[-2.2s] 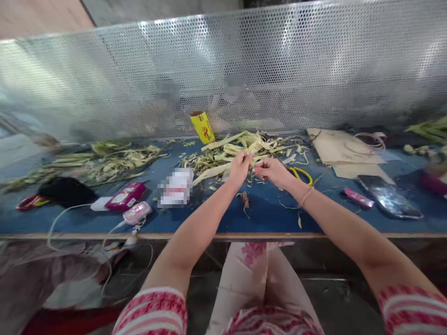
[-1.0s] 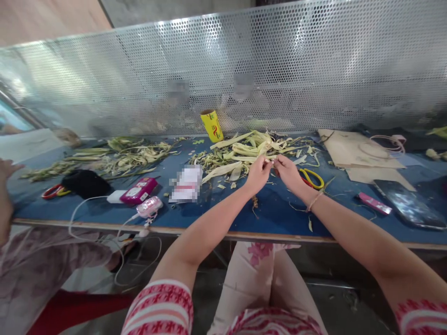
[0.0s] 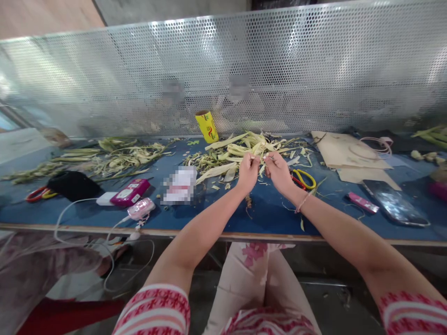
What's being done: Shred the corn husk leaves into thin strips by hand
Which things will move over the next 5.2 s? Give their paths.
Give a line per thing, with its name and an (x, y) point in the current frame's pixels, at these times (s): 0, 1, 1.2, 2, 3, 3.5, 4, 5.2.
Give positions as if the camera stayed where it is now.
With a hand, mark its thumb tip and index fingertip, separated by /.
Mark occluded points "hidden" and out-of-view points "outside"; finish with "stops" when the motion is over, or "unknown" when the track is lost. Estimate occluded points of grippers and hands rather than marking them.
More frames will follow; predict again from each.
left hand: (260, 155)/(257, 161) (257, 152)/(254, 161) (256, 153)/(254, 160) (260, 155)/(255, 163) (262, 157)/(259, 164) (267, 161)/(261, 166) (259, 154)/(254, 161) (253, 158)/(247, 153)
right hand: (264, 155)/(267, 161) (262, 155)/(265, 160) (262, 155)/(266, 160) (265, 154)/(269, 159) (262, 159)/(268, 165) (265, 156)/(271, 163) (262, 157)/(268, 163) (261, 166)/(264, 152)

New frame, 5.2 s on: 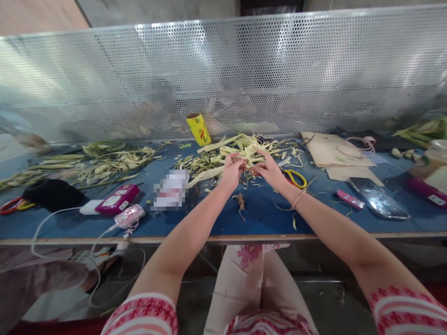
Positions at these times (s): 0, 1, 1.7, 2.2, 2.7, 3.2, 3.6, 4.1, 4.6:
left hand: (245, 159)/(239, 155) (253, 165)/(256, 161) (253, 165)/(255, 166) (251, 163)/(253, 160) (253, 164)/(254, 162) (253, 166)/(253, 165) (253, 164)/(252, 164) (252, 164)/(252, 166) (256, 167)/(255, 170)
right hand: (252, 167)/(255, 153) (254, 167)/(248, 166) (257, 161)/(257, 164) (255, 162)/(258, 164) (256, 165)/(257, 163) (257, 163)/(257, 164) (257, 164)/(255, 166) (255, 165)/(254, 167) (257, 162)/(258, 165)

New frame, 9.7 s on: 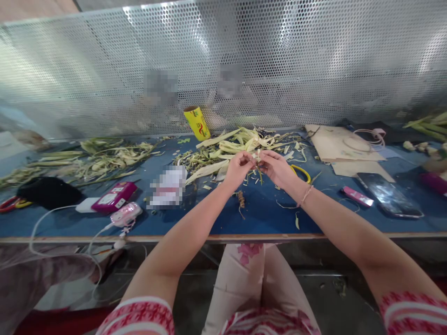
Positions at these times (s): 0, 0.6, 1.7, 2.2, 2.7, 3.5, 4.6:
right hand: (259, 155)/(261, 155) (255, 160)/(253, 159) stops

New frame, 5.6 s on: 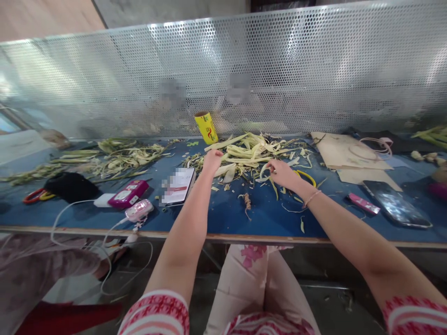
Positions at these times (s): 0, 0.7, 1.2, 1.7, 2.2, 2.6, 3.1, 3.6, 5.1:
wide pale corn husk leaf: (245, 154) (244, 153) (252, 158) (257, 163) (260, 159) (258, 164) (250, 160) (246, 157) (261, 168)
left hand: (222, 158)/(223, 157) (242, 155)/(241, 157) (254, 156)/(251, 157) (257, 162)/(254, 163) (256, 162)/(254, 164) (259, 169)/(256, 170) (248, 163)/(248, 160) (248, 159)/(247, 159) (263, 165)/(262, 163)
right hand: (275, 174)/(267, 170) (267, 168)/(263, 167) (257, 171)/(256, 168) (257, 169)/(260, 168) (274, 150)/(279, 164) (271, 152)/(264, 162) (304, 143)/(305, 135) (274, 161)/(272, 151) (265, 163)/(267, 162)

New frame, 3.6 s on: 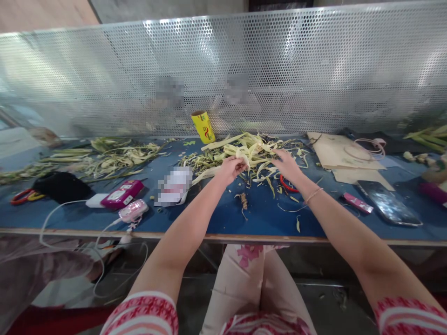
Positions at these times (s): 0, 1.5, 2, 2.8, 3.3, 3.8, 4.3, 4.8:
wide pale corn husk leaf: (243, 156) (258, 168) (256, 167) (250, 164) (238, 151) (242, 160) (260, 175) (258, 171)
left hand: (245, 159)/(244, 159) (260, 165)/(258, 163) (258, 165)/(255, 167) (250, 155)/(248, 157) (229, 144)/(227, 150) (245, 153)/(239, 156) (262, 170)/(258, 169) (258, 166)/(256, 164)
right hand: (270, 161)/(269, 151) (262, 163)/(264, 162) (260, 162)/(262, 166) (264, 162)/(265, 165) (296, 142)/(297, 145) (288, 150)/(293, 152) (262, 165)/(257, 165) (260, 165)/(257, 163)

